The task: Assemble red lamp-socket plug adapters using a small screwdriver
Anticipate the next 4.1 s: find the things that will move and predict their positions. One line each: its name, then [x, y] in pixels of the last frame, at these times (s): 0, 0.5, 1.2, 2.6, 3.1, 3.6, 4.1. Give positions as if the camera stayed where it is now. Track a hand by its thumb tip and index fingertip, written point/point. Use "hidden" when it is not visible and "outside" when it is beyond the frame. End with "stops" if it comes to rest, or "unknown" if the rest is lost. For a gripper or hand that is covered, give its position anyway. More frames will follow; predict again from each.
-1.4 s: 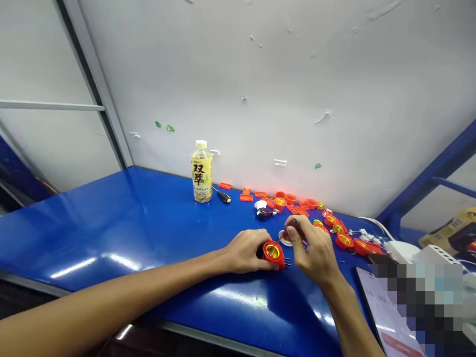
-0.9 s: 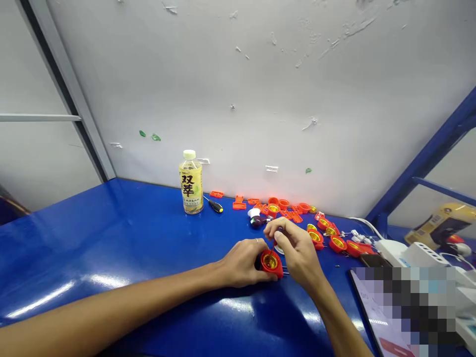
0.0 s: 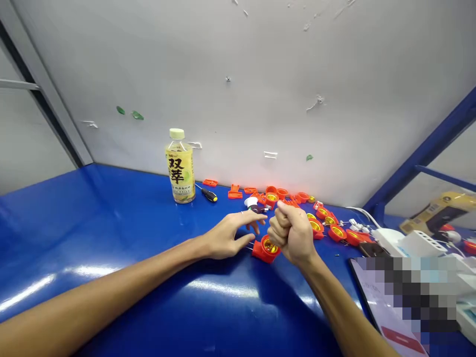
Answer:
red lamp socket cup with brass lining: [271, 245] [272, 252] [272, 251] [260, 256] [261, 257] [260, 253] [263, 248]
red two-pin plug body: [260, 251] [268, 266] [263, 251] [272, 271] [273, 271] [271, 265] hidden
left hand: [261, 244]/[271, 229] [277, 273]/[254, 257] [253, 248]/[246, 228] [270, 282]/[252, 257] [272, 286]/[252, 258] [274, 270]/[255, 254] [269, 257]/[259, 244]
right hand: [277, 201]/[293, 227] [282, 201]/[294, 228] [281, 202]/[296, 231] [281, 219]/[276, 225] [276, 221]/[281, 231] [282, 221]/[277, 212] [289, 226]/[282, 219]

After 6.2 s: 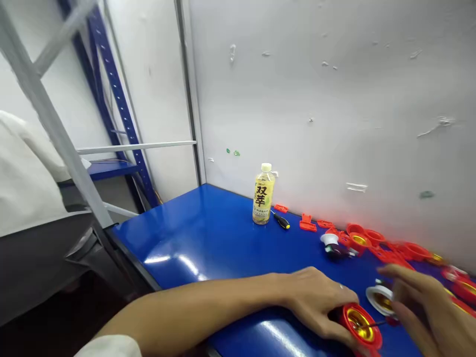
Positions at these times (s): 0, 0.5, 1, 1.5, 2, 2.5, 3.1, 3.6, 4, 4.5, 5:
red lamp socket cup with brass lining: [360, 323] [365, 306] [371, 304] [369, 293] [367, 285] [377, 297] [388, 301] [376, 289] [369, 284] [362, 286] [366, 285]
red two-pin plug body: [370, 349] [370, 331] [371, 327] [365, 313] hidden hidden hidden hidden hidden hidden hidden
small screwdriver with red and dark handle: hidden [395, 309] [400, 312] [395, 299] [393, 298] [402, 302] [420, 312] [408, 299] [404, 299] [396, 298] [402, 299]
left hand: outside/[345, 316] [365, 336]/[342, 301] [367, 320]/[344, 295] [371, 316]/[338, 290] [355, 294]/[335, 287] [364, 302]/[343, 292] [364, 302]/[342, 296] [358, 289]/[337, 286] [353, 283]/[334, 284] [346, 285]/[332, 283] [349, 284]/[332, 281]

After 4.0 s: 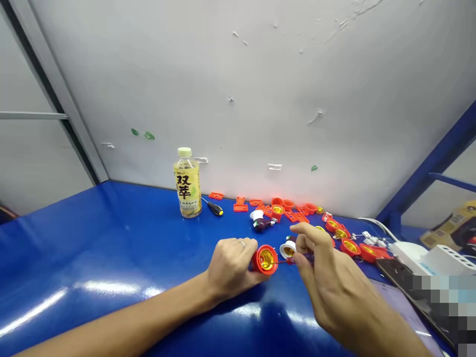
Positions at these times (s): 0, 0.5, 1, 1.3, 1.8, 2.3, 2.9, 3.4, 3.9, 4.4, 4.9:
red lamp socket cup with brass lining: [266, 260] [264, 262] [267, 260] [267, 261] [267, 262] [254, 240] [252, 242] [251, 244] [249, 239] stops
red two-pin plug body: hidden hidden hidden hidden [256, 266] [261, 268] [261, 268] [261, 268] [265, 266] [266, 243] [268, 245]
small screwdriver with red and dark handle: [289, 261] [287, 261] [290, 260] [287, 261] [295, 250] [304, 238] [288, 256] [290, 266] [292, 267] [311, 237] [311, 239]
left hand: [267, 257]/[253, 263] [264, 260]/[253, 263] [266, 258]/[253, 261] [267, 259]/[254, 261] [271, 262]/[255, 262] [262, 245]/[247, 244] [258, 255]/[255, 250] [248, 256]/[244, 262] [270, 274]/[257, 272] [268, 237]/[271, 253] [269, 240]/[268, 255]
right hand: [299, 256]/[292, 227] [294, 250]/[288, 252] [295, 245]/[290, 236] [292, 247]/[288, 249] unknown

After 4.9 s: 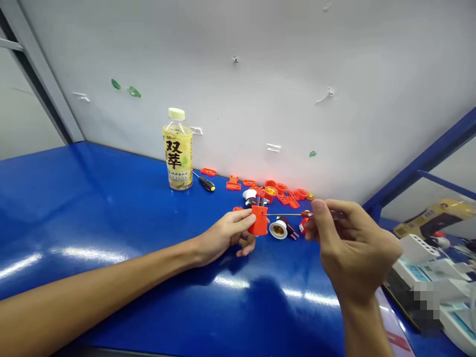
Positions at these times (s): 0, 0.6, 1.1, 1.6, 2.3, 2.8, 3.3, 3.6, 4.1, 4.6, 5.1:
red two-pin plug body: [258, 220] [257, 217] [254, 209] [252, 224] [253, 223] [252, 221] [252, 222] [255, 224] [257, 228] stops
small screwdriver with red and dark handle: [304, 214] [298, 210] [293, 210] [293, 219] [296, 220] [294, 220] [294, 218] [300, 220] stops
left hand: [260, 215]/[257, 230] [261, 214]/[258, 224] [259, 206]/[250, 222] [257, 213]/[248, 233] [263, 214]/[248, 232] [261, 211]/[250, 231] [261, 213]/[251, 231] [263, 216]/[252, 233] [262, 219]/[252, 238] stops
right hand: [314, 204]/[315, 206] [307, 198]/[305, 219] [307, 199]/[302, 221] [303, 210]/[305, 225] [310, 209]/[303, 202] [306, 210]/[301, 202] [304, 213]/[298, 196] [311, 205]/[305, 195] [312, 208]/[309, 192] [308, 210]/[310, 191] [314, 207]/[303, 211]

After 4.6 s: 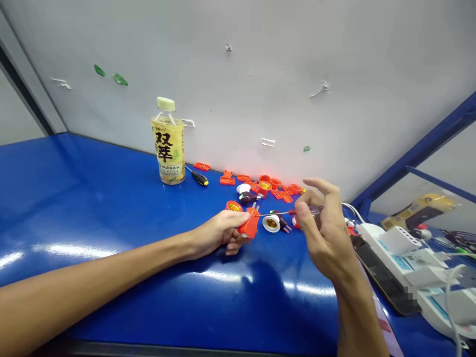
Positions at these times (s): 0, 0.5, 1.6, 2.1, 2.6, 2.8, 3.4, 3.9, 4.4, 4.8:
red two-pin plug body: [249, 223] [249, 221] [249, 219] [249, 222] [253, 228] [253, 230] [254, 230] stops
small screwdriver with red and dark handle: [292, 212] [292, 215] [292, 215] [294, 226] [298, 233] [295, 243] stops
left hand: [255, 214]/[246, 231] [255, 212]/[247, 231] [257, 212]/[247, 230] [258, 213]/[246, 230] [262, 220]/[246, 237] [264, 221]/[246, 237] [265, 223]/[248, 241] stops
right hand: [299, 202]/[301, 184] [305, 200]/[295, 204] [305, 199]/[301, 197] [304, 213]/[305, 207] [304, 233]/[311, 219] [308, 232]/[300, 230] [308, 233]/[308, 220] [312, 230]/[308, 226] [305, 237]/[310, 223] [303, 239]/[311, 224]

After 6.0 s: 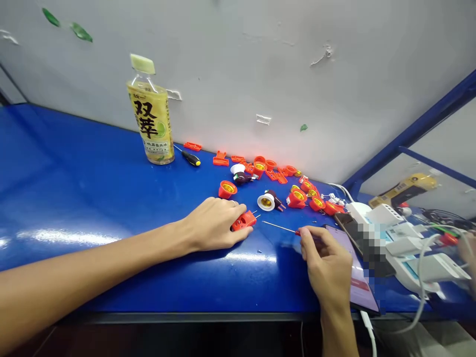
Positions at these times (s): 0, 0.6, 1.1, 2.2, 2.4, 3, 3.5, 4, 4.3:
red two-pin plug body: [244, 221] [242, 222] [242, 222] [245, 222] [253, 225] [261, 230] [260, 244] [260, 255] [261, 254]
small screwdriver with red and dark handle: [297, 232] [311, 231] [311, 232] [329, 241] [330, 255] hidden hidden hidden hidden
left hand: [251, 228]/[235, 225] [263, 271]/[258, 274] [264, 279]/[254, 285] [244, 233]/[235, 224] [255, 229]/[248, 224] [256, 245]/[261, 231] [260, 259]/[262, 242] [258, 274]/[263, 254] [258, 276]/[262, 254]
right hand: [300, 229]/[297, 233] [318, 225]/[316, 231] [319, 225]/[316, 231] [344, 231]/[331, 238] [335, 232]/[318, 238] [263, 242]/[260, 226] [261, 248]/[258, 243] [266, 260]/[262, 256] [265, 260]/[264, 257]

